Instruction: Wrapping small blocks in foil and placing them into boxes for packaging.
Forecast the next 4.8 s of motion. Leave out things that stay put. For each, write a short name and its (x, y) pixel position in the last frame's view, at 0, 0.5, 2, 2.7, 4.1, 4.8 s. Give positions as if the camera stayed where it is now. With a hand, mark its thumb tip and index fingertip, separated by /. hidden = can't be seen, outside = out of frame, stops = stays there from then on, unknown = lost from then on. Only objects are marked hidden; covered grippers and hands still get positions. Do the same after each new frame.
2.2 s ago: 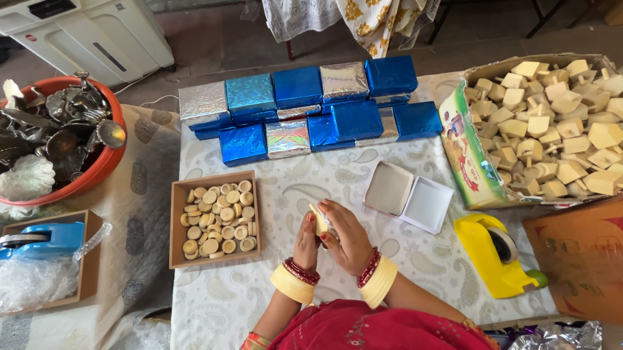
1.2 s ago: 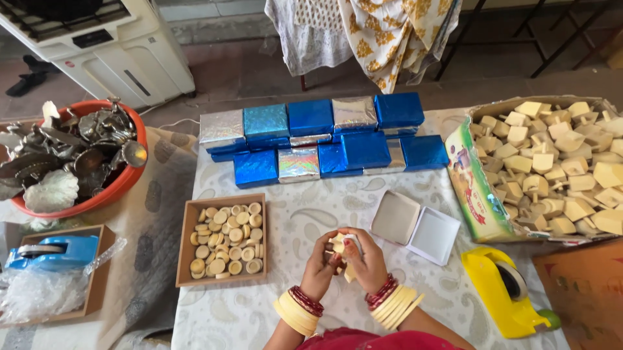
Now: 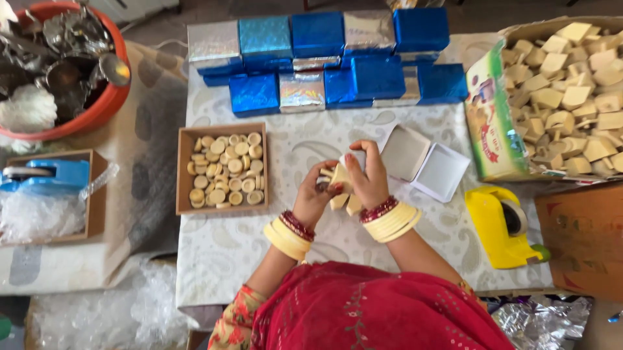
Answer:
pale wooden spinning top: (342, 176) (335, 175) (346, 191) (344, 185) (343, 193) (365, 179)
small white cloth: (345, 161) hidden (361, 181) (365, 177) (357, 186) (374, 197)
left hand: (338, 184)/(335, 164) (330, 185)/(327, 163) (342, 191)/(348, 176) (344, 192)/(340, 179) (346, 204)/(346, 180) (222, 77)/outside
right hand: (348, 157)/(349, 149) (336, 176)/(344, 166) (368, 195)/(360, 174) (362, 194)/(363, 172) (362, 183)/(346, 175) (382, 168)/(362, 177)

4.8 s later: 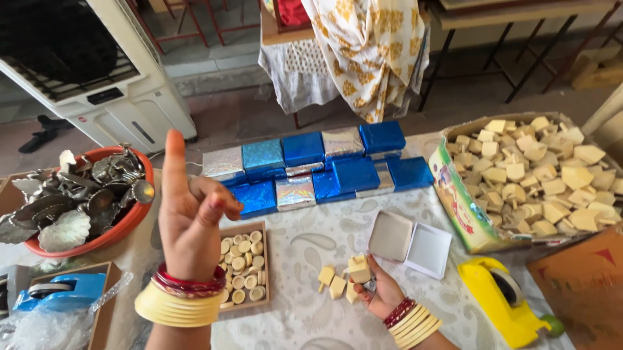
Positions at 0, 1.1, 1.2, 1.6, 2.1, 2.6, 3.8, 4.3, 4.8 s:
pale wooden spinning top: (358, 268) (338, 278) (340, 278) (337, 282) (346, 290) (341, 278) (348, 286) (341, 289) (326, 276)
small white cloth: (369, 285) (337, 267) (343, 261) (333, 263) (343, 268) (356, 256) (358, 266) (346, 267) (334, 269)
left hand: (225, 201)/(186, 143) (343, 283)/(343, 273) (351, 288)/(341, 270) (342, 288)/(339, 272) (345, 300)/(344, 274) (347, 294)/(332, 259) (346, 289)/(339, 280) (337, 286)/(338, 283) (332, 285)/(331, 280)
right hand: (371, 256)/(355, 266) (344, 274)/(340, 263) (348, 263)/(345, 262) (357, 279)/(335, 263) (353, 262)/(343, 275) (357, 264)/(351, 252) (363, 273)/(358, 264) (354, 273)/(351, 276) (338, 296)/(332, 269)

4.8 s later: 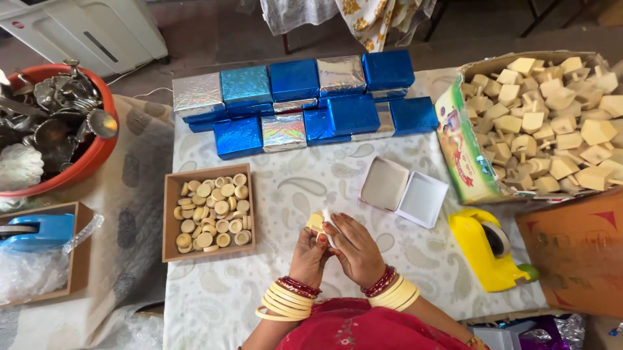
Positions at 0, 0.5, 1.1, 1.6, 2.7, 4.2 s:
pale wooden spinning top: (317, 225) (318, 225) (320, 227) (330, 232) (340, 232) (353, 245)
small white cloth: (328, 222) (327, 213) (327, 207) (339, 216) (356, 212) (377, 236)
left hand: (323, 234)/(322, 228) (312, 221)/(317, 213) (325, 225)/(324, 215) (342, 242)/(328, 223) (334, 237)/(333, 219) (349, 260)/(351, 231)
right hand: (331, 249)/(327, 223) (336, 236)/(329, 211) (334, 224)/(326, 207) (343, 232)/(334, 203) (360, 227)/(353, 206) (398, 235)/(365, 221)

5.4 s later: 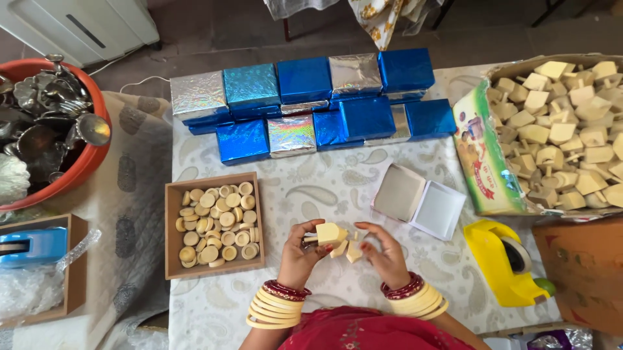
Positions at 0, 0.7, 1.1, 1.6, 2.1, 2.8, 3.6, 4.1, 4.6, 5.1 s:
pale wooden spinning top: (329, 234) (391, 241) (391, 241) (391, 241) (391, 241) (391, 241) (391, 241) hidden hidden hidden
pale wooden spinning top: (323, 224) (323, 224) (323, 224) (317, 230) (310, 231) (337, 235) hidden hidden (360, 230) (342, 236)
small white cloth: (368, 239) (404, 254) (404, 254) (406, 253) (402, 253) (375, 254) (330, 256) (341, 257) (369, 222) (350, 240)
left hand: (329, 250)/(324, 225) (331, 256)/(313, 223) (326, 251)/(315, 224) (319, 250)/(314, 231) (308, 244)/(301, 233) (330, 251)/(338, 248) (334, 250)/(333, 249) (340, 249)/(339, 246) (358, 252)/(338, 226) (347, 251)/(344, 228)
right hand: (362, 241)/(358, 227) (391, 252)/(402, 238) (397, 257)/(408, 234) (402, 259)/(411, 235) (403, 255)/(406, 242) (340, 252)/(330, 247) (341, 260)/(334, 247) (351, 254)/(343, 241) (373, 219)/(356, 218) (359, 240)/(359, 230)

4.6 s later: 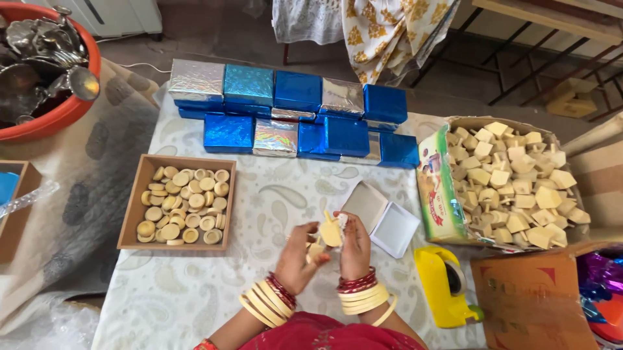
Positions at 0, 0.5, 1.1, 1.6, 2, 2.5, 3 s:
pale wooden spinning top: (330, 232) (312, 235) (319, 255) (317, 251) (320, 250) (327, 249) (327, 254)
small white cloth: (342, 224) (326, 231) (319, 240) (333, 248) (338, 255) (341, 269) (343, 277)
left hand: (328, 248)/(314, 221) (317, 247)/(317, 225) (310, 251)/(328, 246) (319, 252)/(316, 249) (320, 269)/(319, 237) (314, 255)/(316, 232) (325, 262)/(321, 239)
right hand: (346, 221)/(330, 219) (335, 231)/(335, 224) (334, 258)/(316, 238) (341, 243)/(335, 225) (336, 244)/(333, 241) (343, 252)/(342, 244) (340, 258)/(344, 250)

